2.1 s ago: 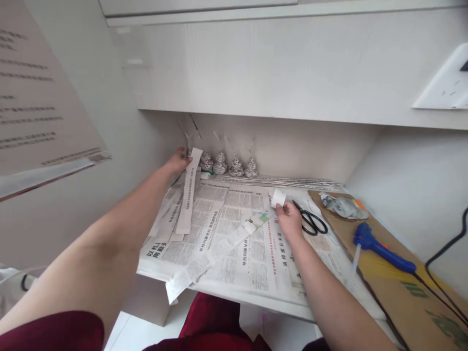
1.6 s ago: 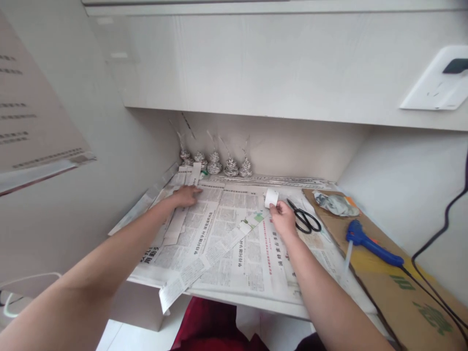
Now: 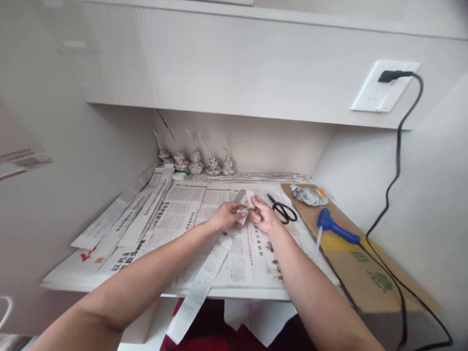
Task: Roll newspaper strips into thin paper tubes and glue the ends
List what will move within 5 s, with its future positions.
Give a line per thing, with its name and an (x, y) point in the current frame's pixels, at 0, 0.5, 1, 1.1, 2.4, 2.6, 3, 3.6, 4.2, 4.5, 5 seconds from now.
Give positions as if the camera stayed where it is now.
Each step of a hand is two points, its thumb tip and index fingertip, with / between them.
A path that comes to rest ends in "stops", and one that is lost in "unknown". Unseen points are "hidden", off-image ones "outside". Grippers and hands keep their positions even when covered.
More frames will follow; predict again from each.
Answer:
newspaper strip with green print: (218, 255) (220, 244) (209, 252) (207, 254) (214, 250) (213, 248) (208, 251) (211, 250) (210, 252) (209, 251) (208, 256)
crumpled grey cloth: (309, 195) (309, 195) (309, 195) (309, 195) (309, 195) (295, 191) (266, 185) (233, 195) (242, 203) (246, 202) (244, 209)
left hand: (251, 215)/(248, 210) (220, 261)/(219, 263) (158, 299)/(143, 312) (181, 260)/(175, 274) (233, 192)/(239, 202) (239, 198)/(242, 201) (243, 202)/(247, 203) (239, 199)/(237, 207) (245, 206)/(241, 209) (238, 196)/(236, 202) (246, 209)/(246, 219)
right hand: (251, 199)/(252, 201) (253, 196)/(252, 199) (245, 200)/(247, 206) (244, 201)/(246, 207) (260, 192)/(262, 191) (290, 190)/(297, 190) (269, 180)/(270, 186) (232, 198)/(234, 201) (248, 206)/(243, 206) (251, 205)/(252, 204) (245, 213)/(239, 199)

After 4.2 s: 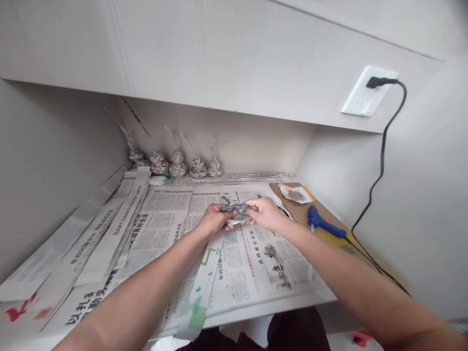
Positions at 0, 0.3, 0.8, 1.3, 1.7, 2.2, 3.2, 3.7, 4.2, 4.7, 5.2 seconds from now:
newspaper strip with green print: (206, 271) (204, 269) (204, 277) (202, 272) (203, 272) (206, 275) (203, 281) (202, 281) (199, 272) stops
crumpled grey cloth: (238, 210) (242, 209) (242, 217) (242, 213) (284, 190) (290, 189) stops
blue hot glue gun: (322, 222) (322, 222) (322, 222) (322, 222) (322, 222) (322, 222) (325, 223) (330, 225) (335, 228) stops
left hand: (241, 212)/(237, 216) (233, 202)/(230, 208) (244, 216)/(242, 226) (244, 214)/(238, 220) (227, 194)/(238, 205) (239, 217)/(241, 210) (239, 214)/(238, 214) (238, 211)/(238, 213) (228, 202)/(230, 204) (235, 206)/(235, 211) (236, 207)/(236, 211)
right hand: (244, 212)/(238, 211) (248, 211)/(248, 210) (242, 221)/(234, 205) (241, 219)/(240, 217) (280, 192)/(285, 193) (292, 191)/(292, 182) (342, 232)/(328, 222) (329, 221)/(328, 221) (231, 201)/(227, 204) (234, 208)/(229, 208) (235, 208)/(231, 210)

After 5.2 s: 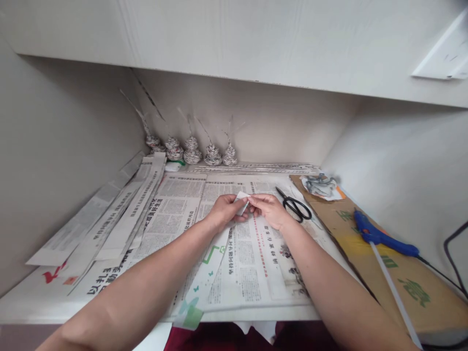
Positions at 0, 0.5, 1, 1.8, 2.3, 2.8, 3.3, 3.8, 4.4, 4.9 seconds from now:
left hand: (251, 199)/(251, 203) (252, 200)/(251, 205) (249, 200)/(250, 203) (253, 202)/(252, 207) (252, 199)/(253, 205) (254, 203)/(253, 206) (253, 203)/(253, 208) (250, 203)/(253, 209) (255, 208)/(255, 210) (253, 206)/(254, 209)

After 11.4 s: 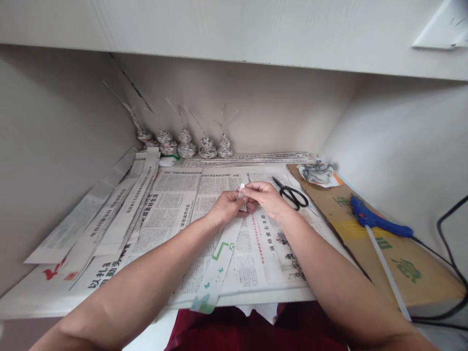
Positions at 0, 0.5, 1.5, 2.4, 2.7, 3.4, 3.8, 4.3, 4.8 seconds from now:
newspaper strip with green print: (219, 255) (221, 256) (223, 254) (224, 253) (225, 251) (227, 249) (227, 247) (228, 245) (230, 240)
left hand: (254, 196)/(254, 204) (254, 199)/(255, 205) (257, 203)/(258, 208) (258, 204)/(259, 208) (256, 203)/(259, 207) (257, 203)/(259, 209) stops

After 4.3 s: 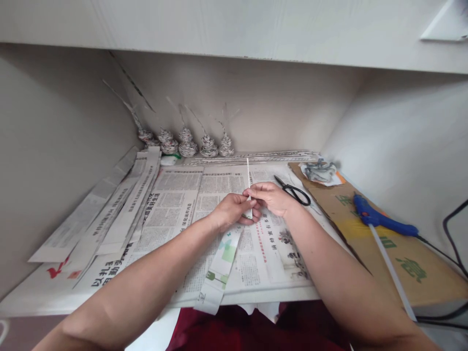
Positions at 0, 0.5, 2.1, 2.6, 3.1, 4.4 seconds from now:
newspaper strip with green print: (230, 244) (232, 239) (237, 235) stops
right hand: (248, 190)/(248, 194) (249, 189)/(249, 193) (252, 184)/(254, 191) (315, 172)/(317, 171) unknown

